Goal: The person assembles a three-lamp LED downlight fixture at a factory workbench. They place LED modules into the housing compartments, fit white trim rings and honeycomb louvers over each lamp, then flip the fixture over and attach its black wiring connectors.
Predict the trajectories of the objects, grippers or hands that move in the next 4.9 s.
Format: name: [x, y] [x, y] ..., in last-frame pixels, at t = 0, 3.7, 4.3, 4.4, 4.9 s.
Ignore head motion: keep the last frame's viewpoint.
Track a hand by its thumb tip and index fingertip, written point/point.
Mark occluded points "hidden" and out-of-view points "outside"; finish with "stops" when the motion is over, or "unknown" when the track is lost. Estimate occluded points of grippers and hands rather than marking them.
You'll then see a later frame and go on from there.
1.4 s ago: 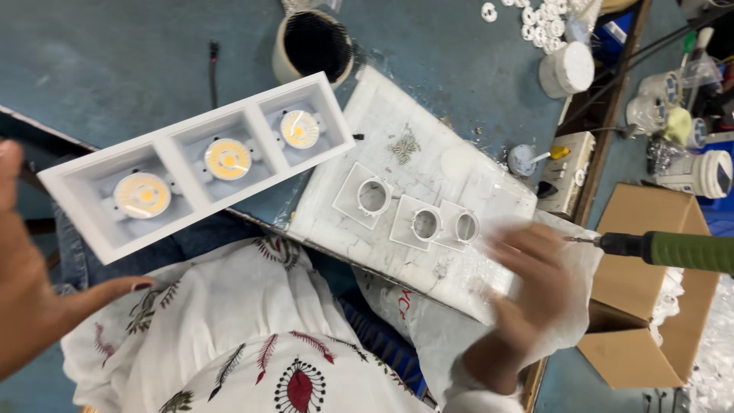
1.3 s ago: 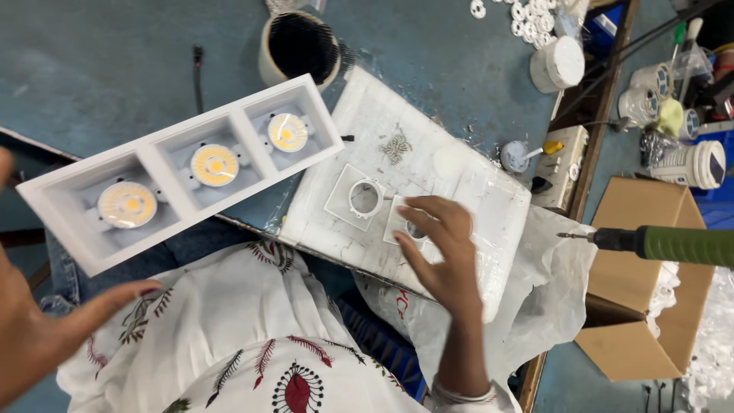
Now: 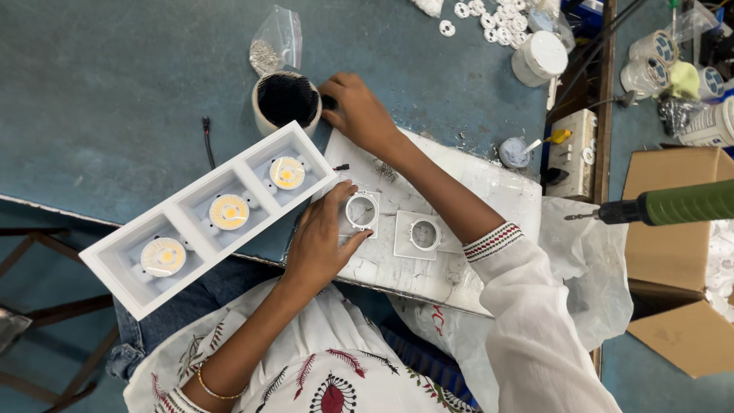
white square trim with round collar: [359, 213] hidden [336, 208] [337, 203] [350, 203]
white square trim with round collar: [417, 235] [417, 235] [417, 235] [417, 235] [409, 216]
black honeycomb louver disc: [329, 102] hidden [338, 202] [340, 199] [353, 202]
right hand: [318, 114]/[313, 86] outside [591, 327]/[589, 309] [521, 256]/[520, 246] [407, 248]/[412, 199]

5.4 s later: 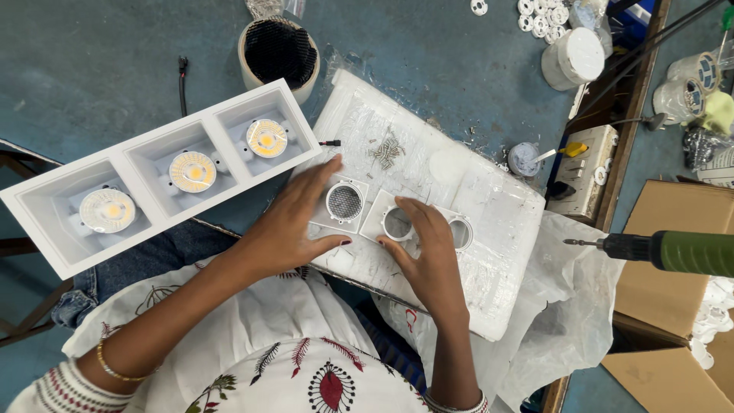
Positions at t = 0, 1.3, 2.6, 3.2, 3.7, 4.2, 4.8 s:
white square trim with round collar: [391, 220] [367, 183] stops
left hand: [345, 237]/[337, 158] [343, 226]/[347, 150] stops
right hand: [378, 242]/[398, 199] [363, 222]/[359, 208] [368, 215]/[364, 203] [364, 215]/[365, 211] [364, 214]/[365, 210] [367, 217]/[360, 204] [369, 223]/[355, 200]

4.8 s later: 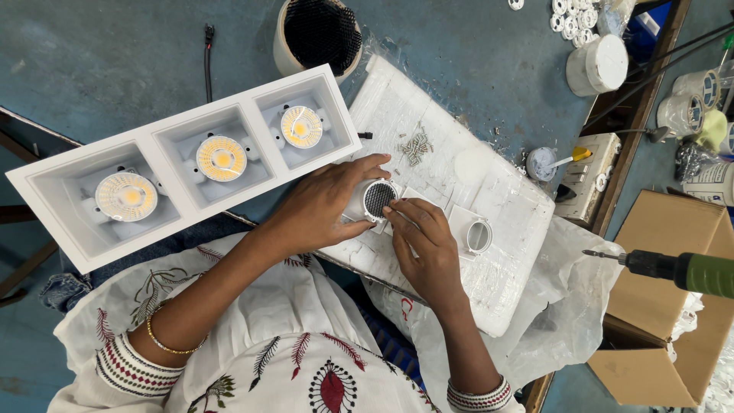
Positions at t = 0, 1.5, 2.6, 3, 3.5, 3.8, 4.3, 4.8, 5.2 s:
black honeycomb louver disc: hidden hidden hidden hidden hidden hidden hidden outside [416, 94]
left hand: [370, 228]/[385, 158] [368, 227]/[373, 213] [369, 233]/[369, 171] [369, 229]/[372, 173] [366, 231]/[368, 206] [366, 228]/[367, 201] [364, 220]/[362, 183] [348, 202]/[352, 177] [322, 161]/[322, 128]
right hand: [395, 229]/[385, 207] [392, 232]/[384, 212] [389, 234]/[377, 211] [389, 234]/[371, 209] [402, 229]/[376, 205] [390, 124]/[377, 91] [301, 31]/outside outside [427, 98]/[427, 83]

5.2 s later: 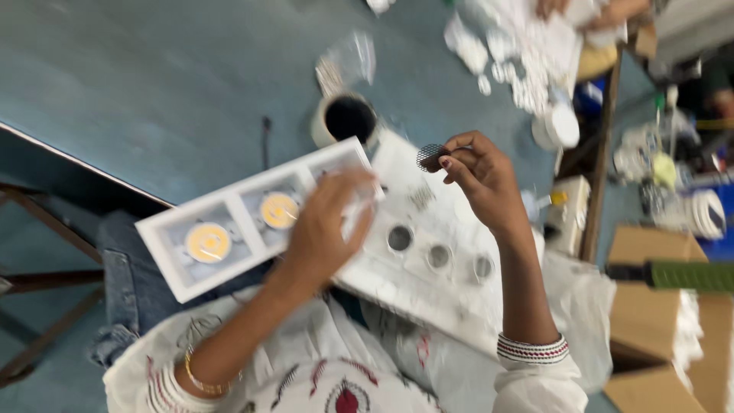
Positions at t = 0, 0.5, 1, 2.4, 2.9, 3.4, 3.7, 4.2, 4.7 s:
black honeycomb louver disc: [432, 157] [440, 262] [436, 259] stops
black honeycomb louver disc: hidden hidden hidden [358, 123] [438, 191] [453, 228] [454, 232] [452, 226] [473, 258]
left hand: [368, 209]/[369, 184] [360, 129]/[350, 114] [344, 113]/[346, 100] [338, 110]/[337, 112] [431, 183]/[435, 174] [447, 221]/[450, 216] [448, 225]/[450, 221] [447, 218]/[448, 215] [472, 246]/[476, 240]
right hand: [441, 160]/[440, 149] [448, 274]/[452, 269] [446, 272]/[448, 265] [447, 275]/[444, 262] [452, 288]/[439, 263] [450, 281]/[444, 250] [449, 283]/[443, 251] [452, 283]/[444, 254] [484, 272]/[486, 254]

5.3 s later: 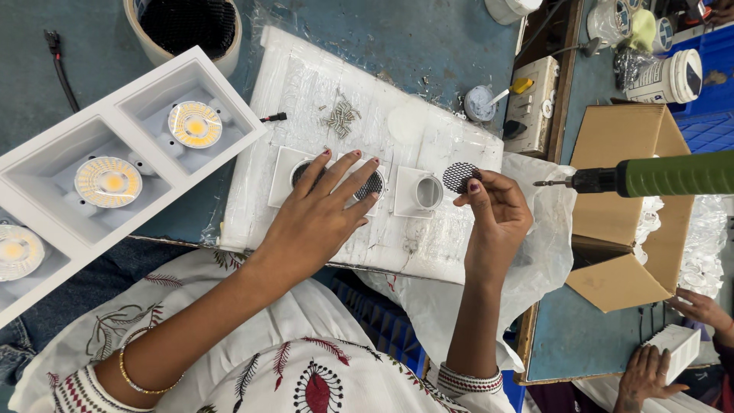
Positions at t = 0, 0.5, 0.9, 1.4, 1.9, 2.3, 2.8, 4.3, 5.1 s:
white square trim with round collar: [294, 178] [294, 178] [294, 178] [313, 182] [310, 180] [309, 179] [311, 179] [317, 168] [321, 166]
black honeycomb louver disc: [303, 176] [303, 176] [306, 179] [311, 183] [308, 180] [306, 180] [310, 179] [318, 165] [322, 162]
black honeycomb louver disc: [461, 178] [442, 187] [428, 192] [429, 188] [427, 184] [428, 183] [429, 184] [421, 196] [427, 194]
left hand: [364, 225]/[372, 199] [367, 223]/[379, 192] [359, 209]/[369, 170] [320, 200]/[327, 157] [327, 223]/[329, 164] [324, 223]/[332, 165] [324, 218]/[330, 157] [330, 197]/[338, 135] [333, 194]/[341, 131]
right hand: [474, 183]/[477, 174] [450, 202]/[455, 194] [436, 204]/[438, 197] [436, 203]/[438, 194] [441, 216]/[430, 190] [442, 215]/[427, 189] [438, 205]/[431, 177] [391, 226]/[415, 169] [402, 221]/[425, 170]

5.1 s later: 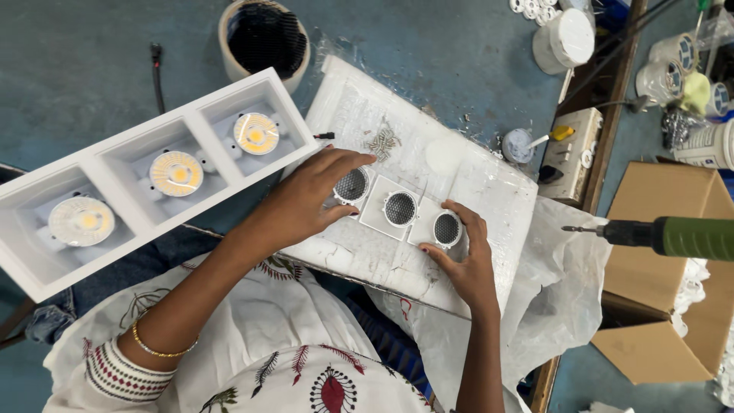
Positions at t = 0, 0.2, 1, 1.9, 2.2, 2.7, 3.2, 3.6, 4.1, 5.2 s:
translucent white diffuser disc: hidden hidden hidden [421, 197] [400, 213] [393, 207] [388, 220] [408, 234] [409, 241] [319, 249]
translucent white diffuser disc: hidden hidden hidden [425, 196] [422, 206] [436, 215] [435, 225] [423, 224] [411, 238] [322, 250]
left hand: [356, 215]/[372, 158] [358, 219]/[372, 156] [353, 229]/[355, 144] [410, 202]/[422, 184] [398, 207]/[410, 208] [384, 208]/[403, 192] [385, 219]/[405, 211] [408, 237]/[413, 239] [396, 239]/[406, 247] [309, 237]/[299, 232]
right hand: [419, 250]/[448, 204] [410, 261]/[461, 194] [434, 169]/[458, 131] [411, 222]/[423, 178] [425, 217]/[423, 201] [447, 226]/[452, 216] [440, 237]/[447, 244] [424, 243]/[430, 243] [438, 248]/[423, 215] [357, 263]/[343, 260]

